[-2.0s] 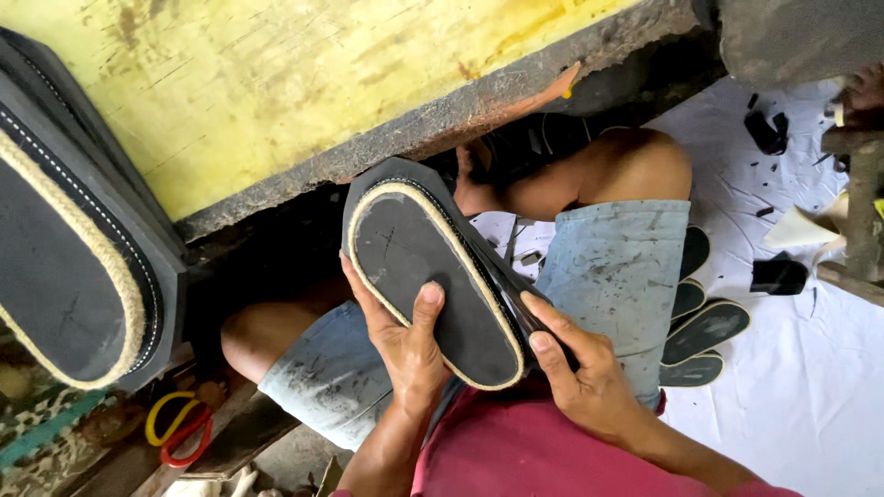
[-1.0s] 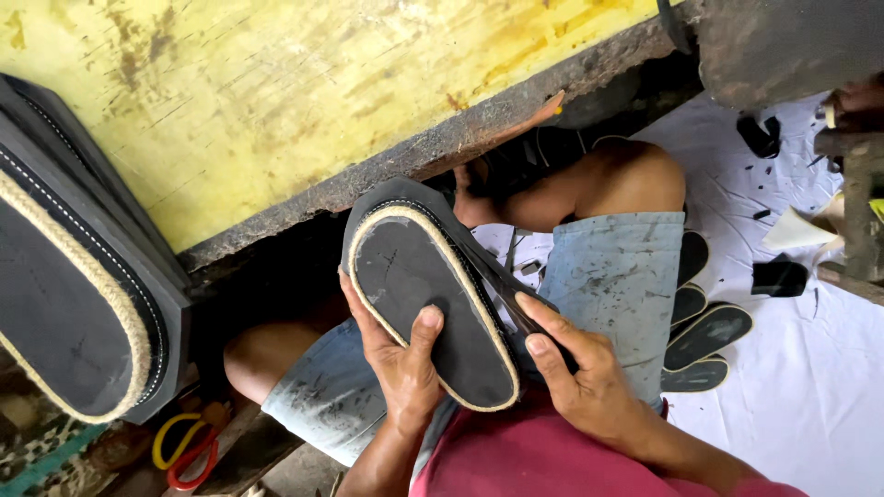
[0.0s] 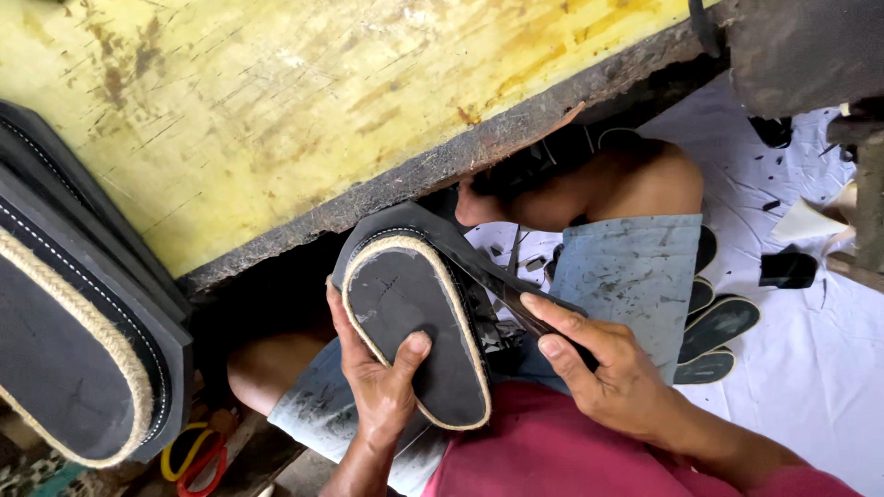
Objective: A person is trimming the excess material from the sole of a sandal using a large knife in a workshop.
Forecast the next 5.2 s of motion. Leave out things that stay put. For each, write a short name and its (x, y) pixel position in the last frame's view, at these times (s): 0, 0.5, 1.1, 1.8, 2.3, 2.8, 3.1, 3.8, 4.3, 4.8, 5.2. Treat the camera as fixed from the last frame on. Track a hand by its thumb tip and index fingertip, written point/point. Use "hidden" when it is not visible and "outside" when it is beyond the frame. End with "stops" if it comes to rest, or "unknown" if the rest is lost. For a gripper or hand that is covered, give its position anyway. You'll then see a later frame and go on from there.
black sandal sole with rope trim: (413, 326) (396, 330) (379, 337) (352, 356) (358, 326) (374, 311) (373, 310) (364, 308) (358, 310) (354, 314) (350, 316)
large knife with dark handle: (519, 308) (514, 297) (506, 289) (482, 304) (508, 337) (526, 334) (525, 337) (531, 324) (534, 325) (537, 319) (533, 312)
left hand: (419, 338)/(329, 282) (403, 344)/(318, 281) (383, 351)/(307, 279) (322, 367)/(347, 339) (354, 362)/(360, 290) (393, 326)/(383, 289) (391, 324)/(383, 290) (387, 324)/(368, 287) (384, 328)/(363, 288) (380, 328)/(361, 286) (376, 332)/(355, 290)
right hand: (546, 345)/(531, 296) (551, 335)/(529, 292) (553, 324)/(521, 281) (527, 346)/(498, 296) (533, 379)/(518, 324) (547, 378)/(534, 328) (546, 380)/(535, 330) (558, 372)/(544, 324) (564, 368)/(546, 320) (570, 358)/(550, 311) (572, 352)/(549, 306)

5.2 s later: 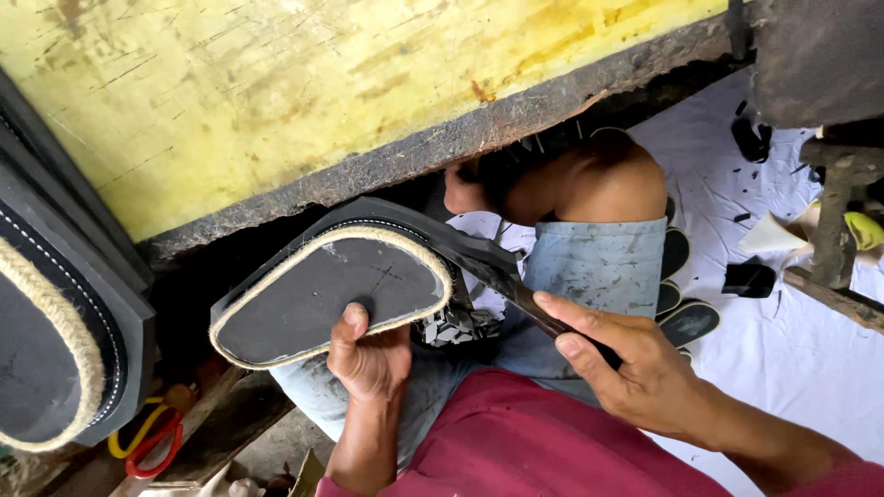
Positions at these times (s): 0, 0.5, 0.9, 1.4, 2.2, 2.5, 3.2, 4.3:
black sandal sole with rope trim: (334, 293) (326, 295) (323, 296) (352, 291) (500, 288) (503, 296) (485, 296) (468, 299)
large knife with dark handle: (528, 302) (520, 294) (512, 285) (552, 312) (608, 388) (602, 398) stops
left hand: (361, 311)/(340, 266) (357, 316)/(347, 271) (355, 314)/(363, 275) (384, 317)/(383, 278) (562, 321)/(522, 276) (559, 328)/(522, 282) (542, 333)/(506, 285) (524, 347)/(487, 292)
right hand: (565, 345)/(545, 297) (564, 337)/(539, 290) (562, 326)/(532, 281) (592, 361)/(571, 310) (615, 439)/(622, 394) (609, 445)/(615, 396) (619, 455)/(619, 406) (624, 457)/(616, 403)

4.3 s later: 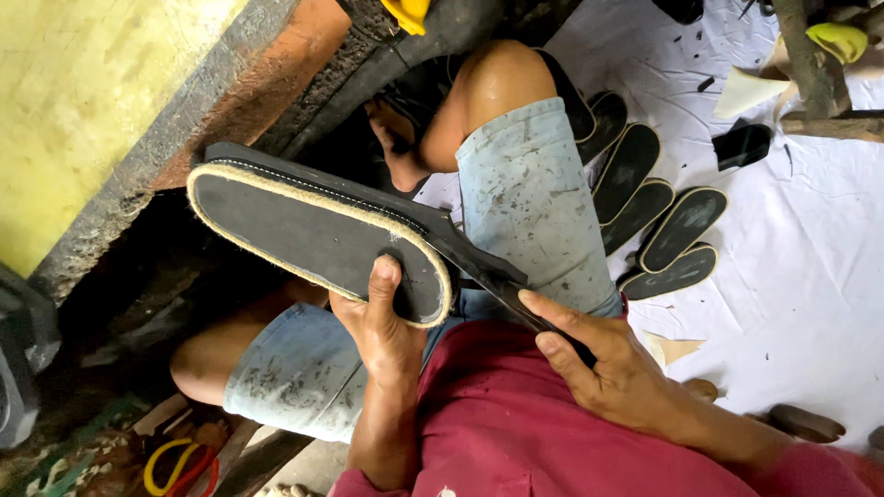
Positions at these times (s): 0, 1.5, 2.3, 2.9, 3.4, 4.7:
black sandal sole with rope trim: (322, 237) (310, 274) (302, 265) (296, 268) (297, 269) (316, 273)
large knife with dark handle: (511, 300) (489, 322) (481, 318) (466, 313) (451, 303) (407, 272)
left hand: (387, 262)/(356, 230) (330, 301)/(260, 273) (330, 298)/(259, 272) (325, 299)/(256, 269) (322, 300)/(255, 267) (339, 304)/(270, 279)
right hand: (545, 342)/(527, 294) (516, 357)/(499, 313) (509, 355)/(494, 313) (494, 347)/(478, 306) (480, 337)/(462, 299) (433, 303)/(416, 263)

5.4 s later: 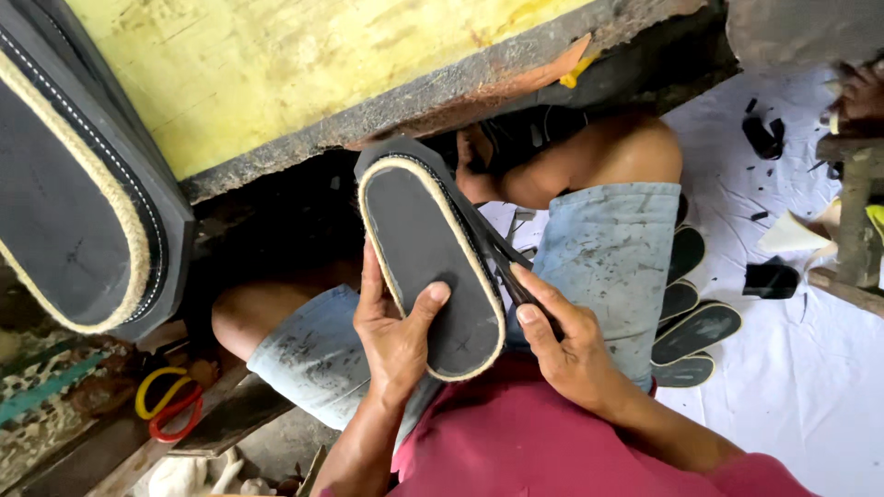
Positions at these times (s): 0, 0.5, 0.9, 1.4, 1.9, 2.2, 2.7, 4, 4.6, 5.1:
black sandal sole with rope trim: (431, 265) (436, 263) (435, 263) (428, 269) (417, 274) (410, 279) (402, 280) (376, 284) (354, 252) (359, 229)
large knife with dark handle: (508, 277) (514, 276) (512, 269) (510, 259) (507, 253) (506, 247) (504, 234) (500, 223) (493, 267) (500, 259)
left hand: (439, 286)/(372, 235) (444, 279)/(378, 229) (445, 279)/(380, 226) (437, 288)/(372, 232) (424, 293)/(367, 235) (414, 301)/(358, 243) (404, 301)/(352, 239) (352, 319)/(332, 239) (373, 316)/(345, 266) (362, 245)/(365, 228)
right hand: (525, 314)/(513, 270) (532, 314)/(523, 268) (530, 305)/(521, 261) (531, 298)/(521, 253) (532, 292)/(521, 247) (536, 285)/(522, 242) (541, 273)/(519, 231) (546, 255)/(515, 213) (517, 305)/(503, 263) (520, 296)/(510, 252)

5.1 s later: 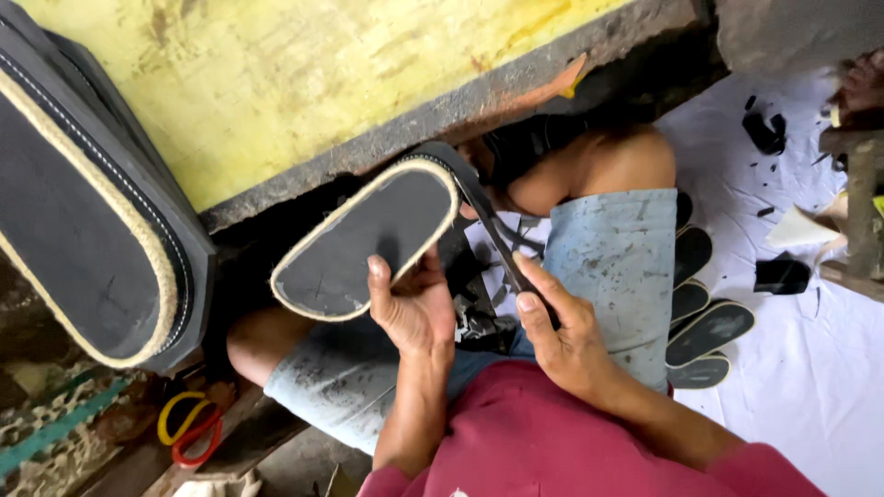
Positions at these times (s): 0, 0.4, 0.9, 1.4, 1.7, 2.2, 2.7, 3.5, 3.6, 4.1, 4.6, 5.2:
black sandal sole with rope trim: (369, 240) (364, 240) (363, 239) (362, 243) (360, 246) (360, 251) (361, 252) (378, 366) (377, 376) (372, 388) (369, 396) (370, 388)
large knife with dark handle: (508, 262) (508, 265) (513, 256) (520, 251) (526, 246) (531, 230) (537, 212) (533, 361) (530, 378) (532, 412) (527, 421) (460, 429)
left hand: (373, 256)/(374, 239) (373, 258)/(367, 237) (375, 260)/(381, 266) (378, 262)/(375, 262) (379, 266)/(376, 269) (378, 265)/(376, 260) (381, 270)/(381, 275) (388, 373)/(391, 345) (398, 387)/(403, 361) (417, 399)/(412, 361) (417, 409)/(410, 369) (428, 404)/(419, 372)
right hand: (530, 298)/(518, 255) (525, 305)/(518, 262) (534, 301)/(524, 257) (545, 292)/(534, 249) (555, 285)/(541, 243) (571, 271)/(550, 228) (590, 248)/(558, 209) (570, 395)/(547, 357) (568, 414)/(547, 375) (567, 460)/(546, 411) (566, 473)/(539, 420) (511, 462)/(483, 407)

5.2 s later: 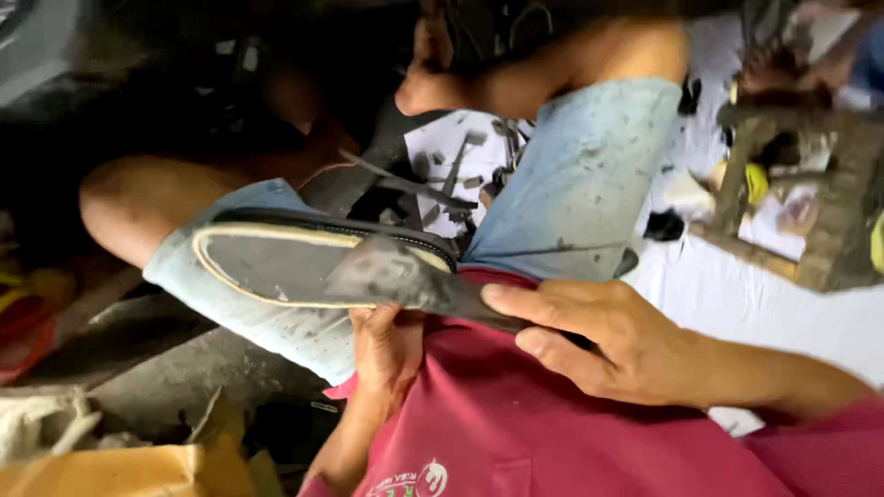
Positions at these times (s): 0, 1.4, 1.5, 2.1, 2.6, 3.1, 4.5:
black sandal sole with rope trim: (320, 262) (411, 243) (378, 250) (353, 267) (353, 266) (348, 271) (353, 244)
large knife with dark handle: (467, 300) (551, 133) (517, 137) (532, 255) (537, 310) (533, 316) (559, 146)
left hand: (401, 284)/(382, 252) (466, 291)/(435, 228) (449, 293)/(432, 259) (378, 286)/(388, 249) (385, 282)/(389, 248) (387, 289)/(391, 257) (300, 282)/(356, 193)
right hand: (529, 335)/(501, 274) (543, 267)/(519, 207) (470, 282)/(495, 216) (565, 318)/(547, 272) (577, 352)/(556, 308) (576, 364)/(544, 317) (546, 218)/(525, 203)

